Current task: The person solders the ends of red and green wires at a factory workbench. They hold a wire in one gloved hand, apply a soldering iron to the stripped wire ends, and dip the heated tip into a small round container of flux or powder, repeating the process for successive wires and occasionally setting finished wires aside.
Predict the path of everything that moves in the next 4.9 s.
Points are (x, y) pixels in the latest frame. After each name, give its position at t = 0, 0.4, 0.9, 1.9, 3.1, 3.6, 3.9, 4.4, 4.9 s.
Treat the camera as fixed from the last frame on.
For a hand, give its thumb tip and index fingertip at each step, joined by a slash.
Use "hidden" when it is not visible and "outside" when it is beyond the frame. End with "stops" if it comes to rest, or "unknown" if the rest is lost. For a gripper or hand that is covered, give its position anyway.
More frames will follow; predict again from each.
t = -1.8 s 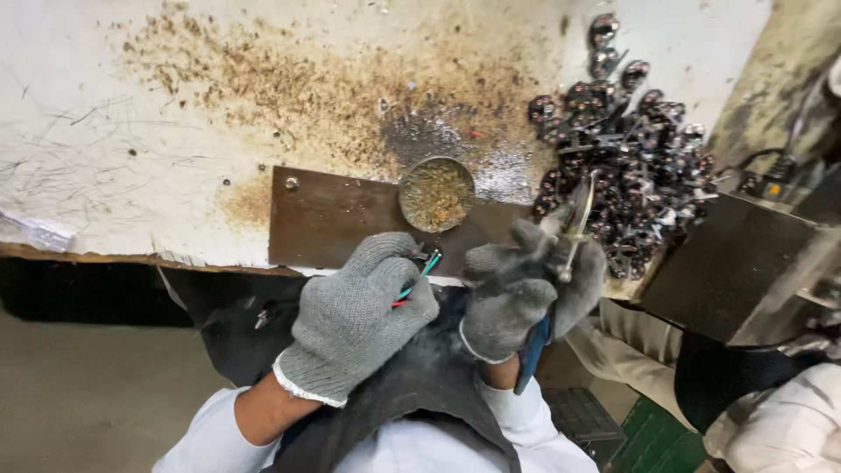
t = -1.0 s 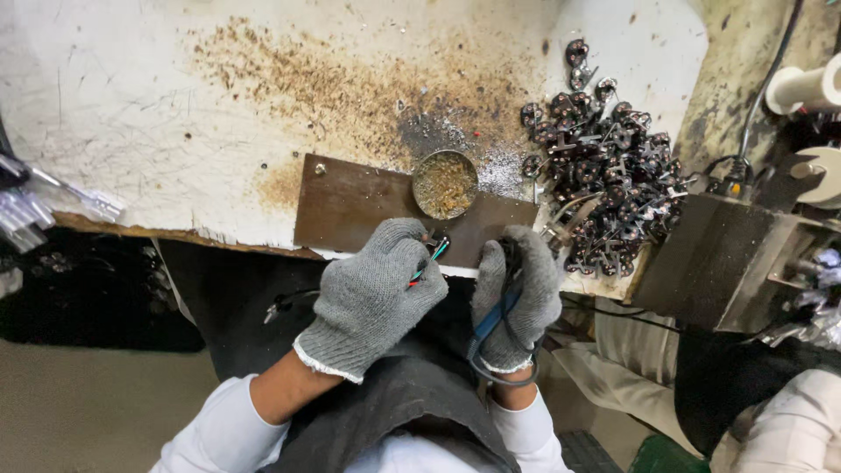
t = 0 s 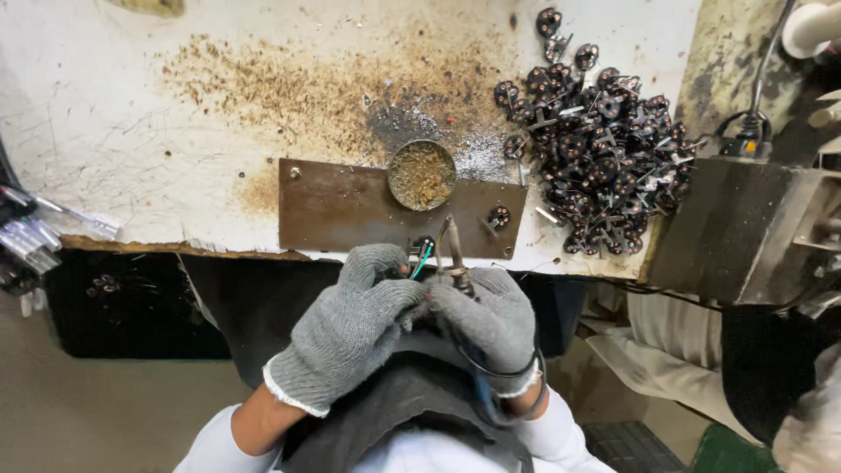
soldering iron with blue handle: (465, 300) (527, 275) (460, 276) (447, 277) (490, 317) (487, 322) (516, 308) (486, 318) (551, 279)
black cable with red and green wires: (410, 280) (407, 266) (388, 266) (405, 255) (398, 270) (399, 266) (402, 266) (404, 263) (396, 263)
left hand: (418, 313)/(419, 287) (422, 262)/(407, 256) (399, 265)/(390, 262) (408, 243)/(401, 241) (417, 275)/(393, 267) (419, 269)/(396, 258) (418, 273)/(394, 262) (419, 269)/(398, 261) (416, 264)/(394, 256)
right hand: (441, 305)/(439, 293) (502, 268)/(527, 243) (411, 274)/(445, 260) (405, 274)/(437, 257) (466, 317)/(469, 291) (458, 314)/(464, 285) (481, 305)/(479, 283) (464, 315)/(468, 282) (531, 267)/(510, 261)

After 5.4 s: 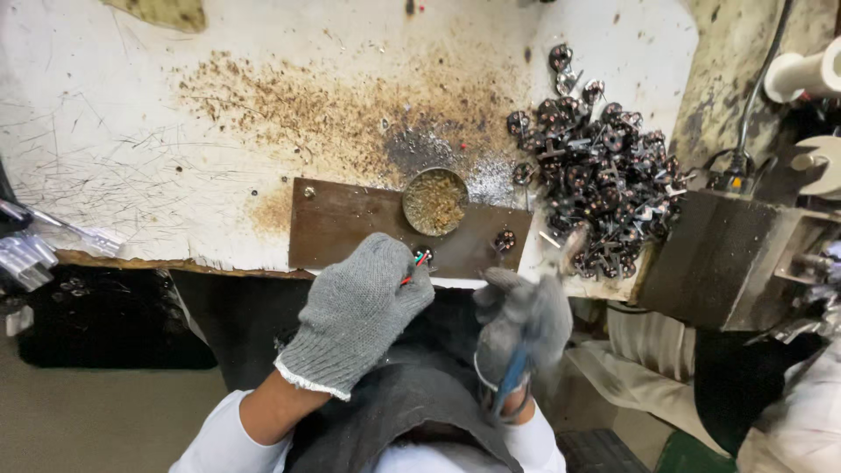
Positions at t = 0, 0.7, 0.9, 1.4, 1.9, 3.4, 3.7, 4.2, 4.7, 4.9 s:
soldering iron with blue handle: (539, 315) (449, 314) (514, 290) (457, 297) (464, 282) (508, 299) (505, 306) (505, 307) (520, 294) (513, 295)
black cable with red and green wires: (406, 279) (324, 280) (358, 287) (347, 300) hidden hidden hidden hidden hidden hidden
round black plug insert: (422, 256) (349, 247) (377, 255) (378, 249) hidden hidden hidden hidden hidden hidden
round black plug insert: (505, 240) (491, 244) (488, 245) (426, 262) hidden (437, 246) stops
black cable with red and green wires: hidden hidden hidden hidden hidden (430, 310) (429, 313) (430, 311) (421, 315) (398, 269)
left hand: (426, 275)/(402, 273) (352, 269)/(331, 272) (382, 276)/(362, 275) (350, 307)/(328, 275) (416, 99)/outside (418, 313)/(421, 309) (422, 319)/(421, 320) (422, 324)/(414, 315) (433, 312)/(431, 302) (420, 257)/(411, 259)
right hand: (532, 290)/(563, 268) (430, 285)/(435, 266) (475, 267)/(514, 246) (425, 275)/(435, 260) (446, 257)/(441, 241) (454, 311)/(486, 268) (449, 322)/(482, 274) (453, 316)/(496, 267) (465, 295)/(509, 256) (468, 270)/(498, 249)

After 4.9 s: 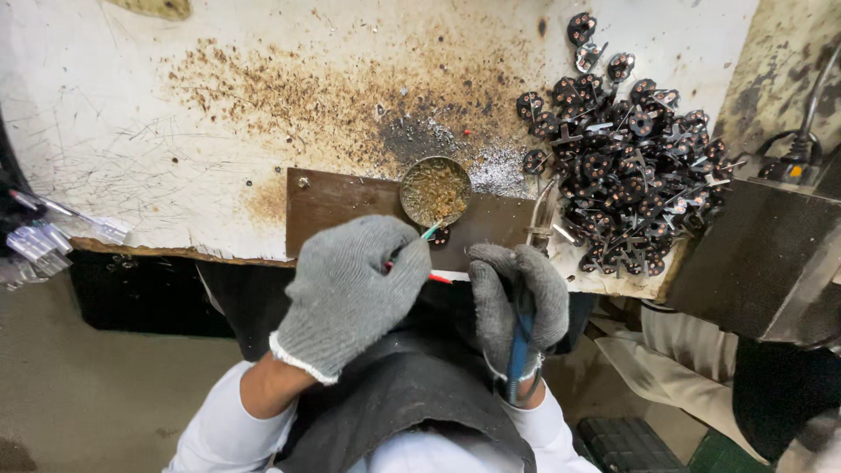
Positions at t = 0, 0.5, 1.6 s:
soldering iron with blue handle: (524, 289) (503, 299) (473, 339)
black cable with red and green wires: (401, 259) (391, 284) (408, 273)
left hand: (423, 247)/(415, 249) (405, 275)/(402, 264) (416, 274)/(406, 267)
right hand: (478, 261)/(509, 240) (471, 280)/(485, 257) (447, 344)/(463, 308)

